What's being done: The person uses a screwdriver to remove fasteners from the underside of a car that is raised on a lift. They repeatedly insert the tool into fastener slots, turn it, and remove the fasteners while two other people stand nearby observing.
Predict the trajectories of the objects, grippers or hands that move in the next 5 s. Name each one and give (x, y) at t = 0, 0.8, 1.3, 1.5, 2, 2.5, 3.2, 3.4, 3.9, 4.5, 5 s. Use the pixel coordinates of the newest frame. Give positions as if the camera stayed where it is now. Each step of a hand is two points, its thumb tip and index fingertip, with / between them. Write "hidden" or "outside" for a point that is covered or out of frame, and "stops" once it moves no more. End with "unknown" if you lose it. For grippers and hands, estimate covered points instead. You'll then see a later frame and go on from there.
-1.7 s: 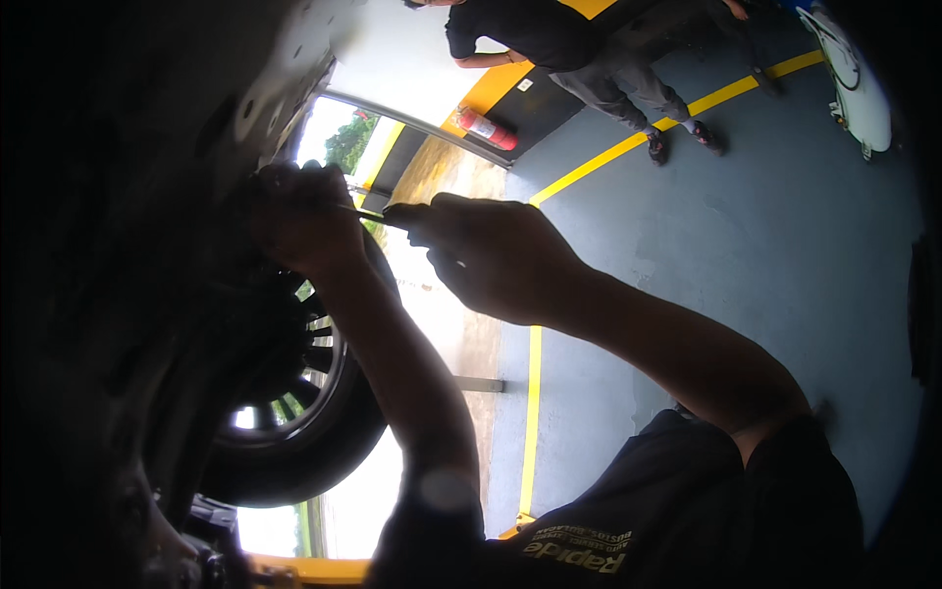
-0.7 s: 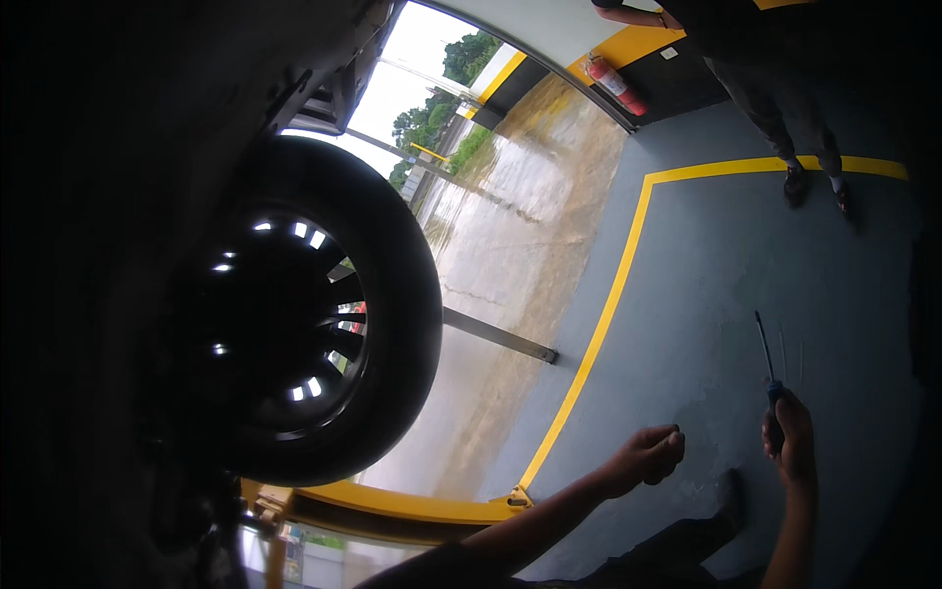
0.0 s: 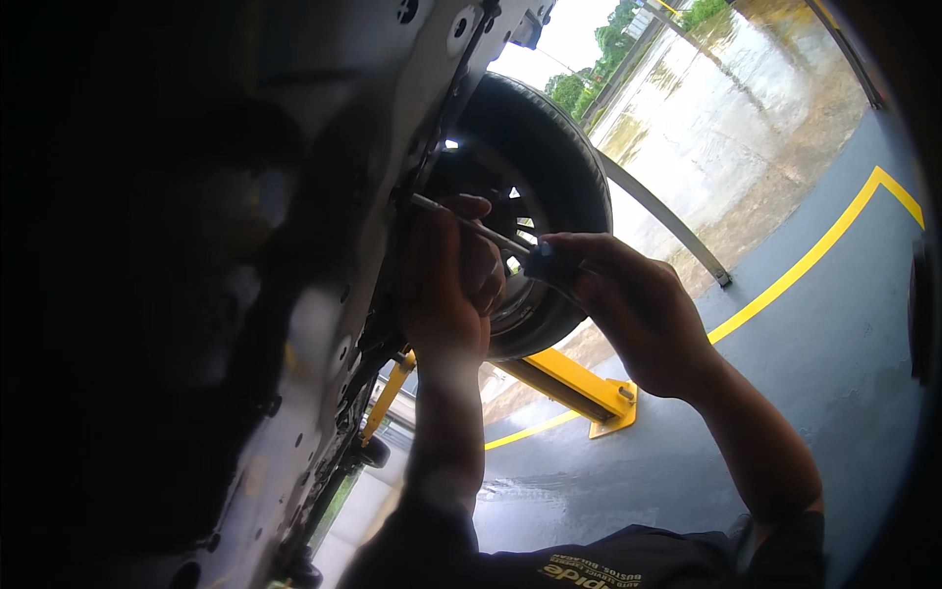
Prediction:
blue and black handled screwdriver: (536, 259) (537, 282) (536, 267) (537, 266) (539, 252) (528, 273) (523, 269) (528, 241) (540, 233) (538, 244) (554, 197)
left hand: (430, 212)/(482, 202) (425, 217)/(462, 213) (427, 209)/(458, 211) (430, 208)/(462, 212) (441, 205)/(469, 223) (417, 224)/(448, 224) (417, 213)/(435, 220) (430, 202)/(423, 195) (474, 184)/(432, 175) (484, 196)/(454, 178) (448, 155)/(464, 130)
right hand: (580, 281)/(553, 247) (577, 287)/(543, 277) (571, 250)/(540, 265) (571, 252)/(540, 268) (557, 274)/(553, 236) (569, 305)/(572, 284) (588, 300)/(572, 290) (577, 283)/(590, 255) (605, 285)/(594, 248) (599, 296)/(604, 271) (613, 259)/(611, 221)

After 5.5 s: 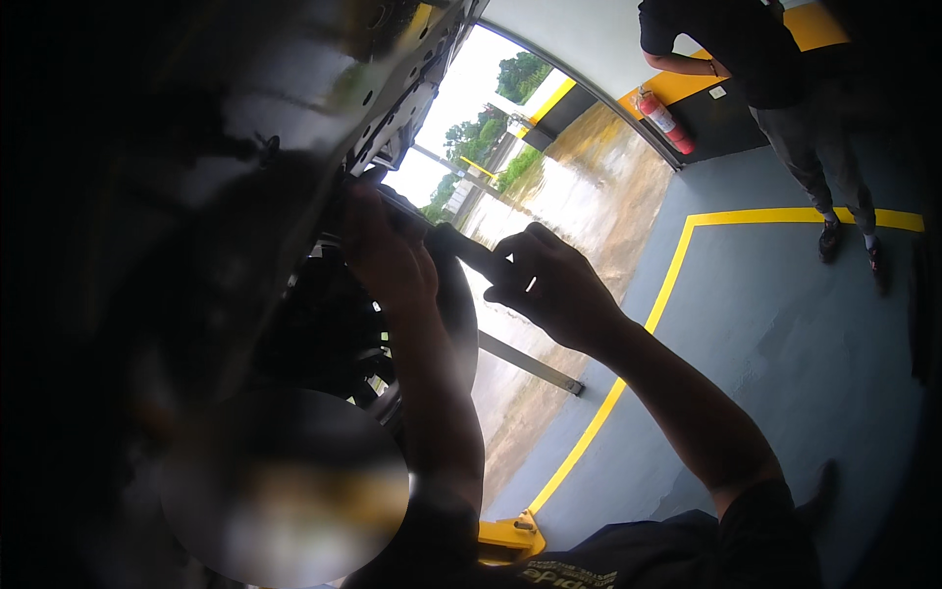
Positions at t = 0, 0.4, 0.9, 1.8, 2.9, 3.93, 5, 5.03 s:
blue and black handled screwdriver: (443, 237) (435, 251) (418, 267) (427, 278) (427, 293) (443, 271) (474, 241) (479, 244)
left hand: (354, 186)/(375, 173) (328, 195)/(353, 189) (299, 228)/(314, 205) (355, 243)/(351, 236) (366, 213)/(379, 235) (353, 202)/(369, 214) (312, 213)/(335, 193) (309, 216)/(330, 196)
right hand: (495, 289)/(504, 263) (478, 295)/(479, 266) (461, 300)/(467, 263) (448, 323)/(446, 280) (450, 334)/(458, 293) (481, 311)/(472, 274) (501, 272)/(496, 226) (506, 275)/(501, 227)

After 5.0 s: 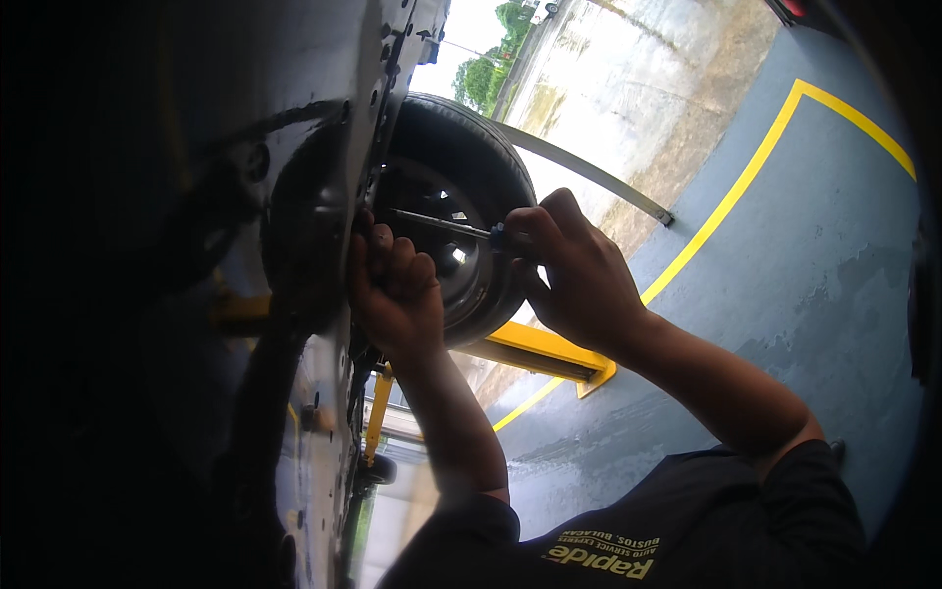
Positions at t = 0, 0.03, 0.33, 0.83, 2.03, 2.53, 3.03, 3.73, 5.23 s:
blue and black handled screwdriver: (500, 236) (505, 237) (539, 207) (532, 109) (530, 110) (532, 105) (535, 98) (532, 110) (576, 94)
left hand: (350, 241)/(362, 214) (349, 241)/(359, 216) (356, 233)/(366, 234) (350, 235)/(361, 255) (430, 69)/(456, 73) (396, 71)/(425, 72) (402, 62)/(422, 58) (394, 72)/(416, 66) (391, 75)/(416, 60)
right hand: (529, 258)/(519, 226) (533, 259)/(524, 225) (558, 241)/(561, 194) (564, 142)/(554, 112) (575, 110)/(558, 136) (567, 128)/(571, 137) (565, 119)/(563, 97) (574, 130)/(576, 133) (598, 132)/(592, 120)

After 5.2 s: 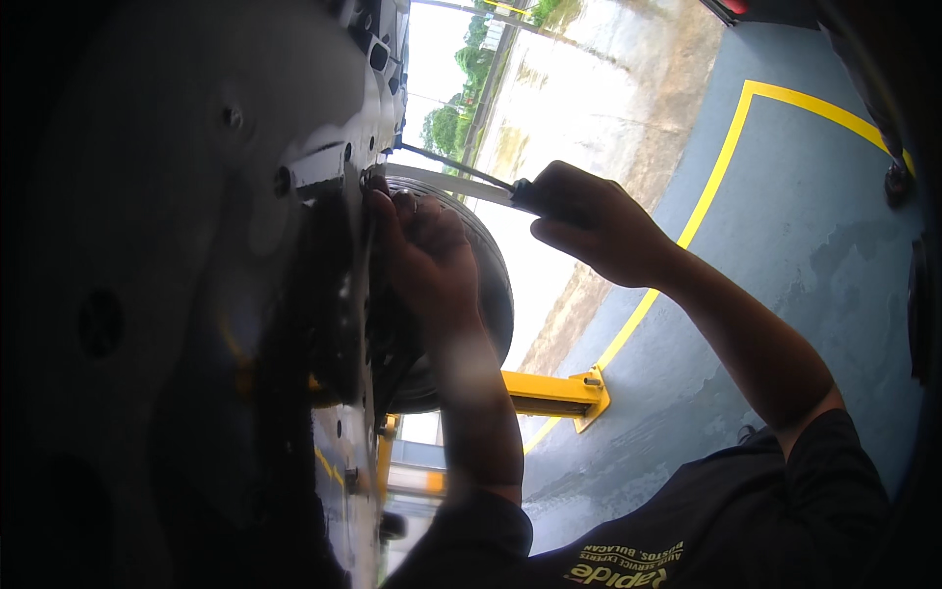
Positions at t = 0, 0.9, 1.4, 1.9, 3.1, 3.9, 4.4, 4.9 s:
blue and black handled screwdriver: (523, 193) (514, 214) (496, 208) (496, 200) (498, 194) (498, 197) (509, 191) (562, 176)
left hand: (369, 200)/(388, 182) (374, 200)/(388, 209) (372, 200)/(397, 211) (388, 195)/(395, 185) (367, 199)/(376, 182) (372, 195)/(381, 182) (379, 192)/(386, 176) (377, 193)/(388, 187)
right hand: (543, 225)/(537, 213) (538, 236)/(532, 224) (513, 217)/(510, 217) (511, 226)/(508, 203) (530, 207)/(524, 186) (529, 215)/(516, 189) (534, 198)/(518, 187) (586, 194)/(572, 173)

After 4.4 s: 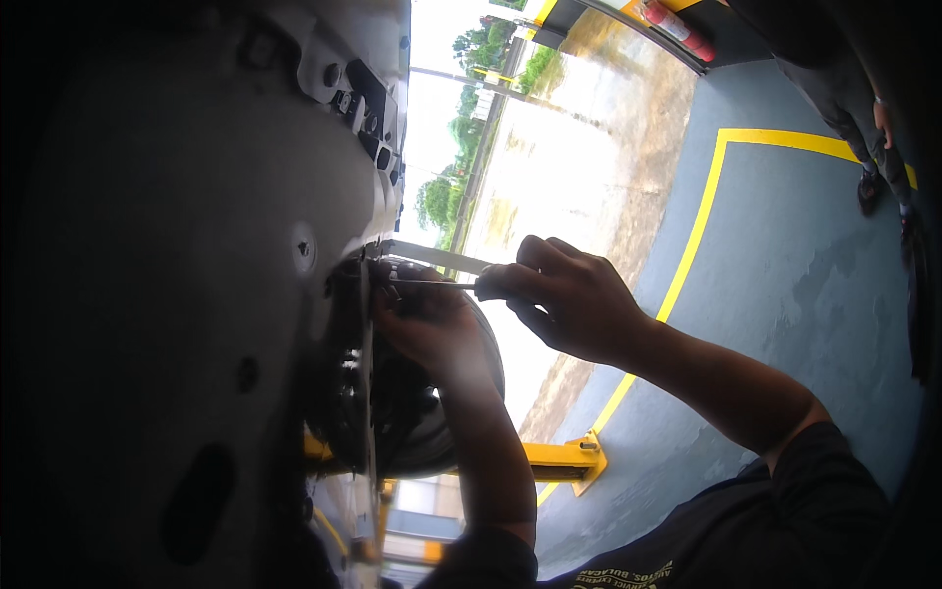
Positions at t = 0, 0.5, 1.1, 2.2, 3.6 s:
blue and black handled screwdriver: (487, 286) (531, 270) (535, 287) (486, 130) (568, 95)
left hand: (377, 283)/(383, 270) (375, 284)/(385, 279) (373, 281)/(375, 299) (419, 110)/(438, 99) (572, 273)/(563, 265)
right hand: (508, 290)/(494, 283) (553, 283)/(539, 268) (562, 314)/(547, 289) (515, 151)/(502, 144) (597, 79)/(576, 113)

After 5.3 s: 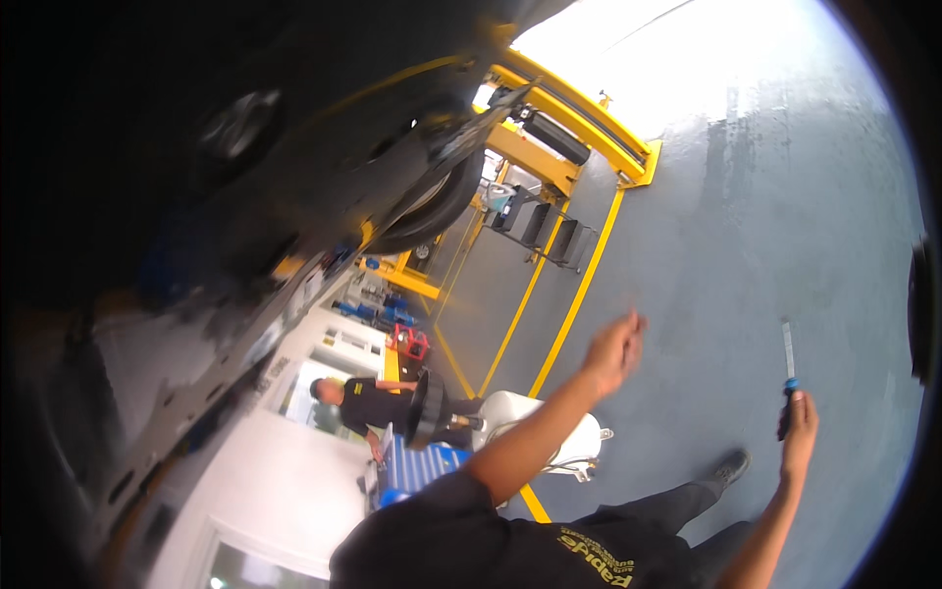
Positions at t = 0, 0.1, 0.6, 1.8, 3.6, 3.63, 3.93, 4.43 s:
blue and black handled screwdriver: (792, 389) (758, 386) (523, 412) (392, 419) (267, 415) (264, 420) (238, 457) (210, 437)
left hand: (629, 312)/(635, 328) (620, 359)/(623, 382) (388, 400)/(400, 425) (453, 429)/(466, 449) (226, 392)/(234, 382) (223, 396)/(230, 387) (182, 418)/(191, 407) (159, 403)/(174, 391)
right hand: (799, 390)/(785, 400) (764, 387)/(755, 397) (536, 438)/(536, 417) (401, 433)/(380, 414) (292, 434)/(305, 425) (291, 442)/(304, 434) (269, 479)/(288, 481) (248, 460)/(254, 474)

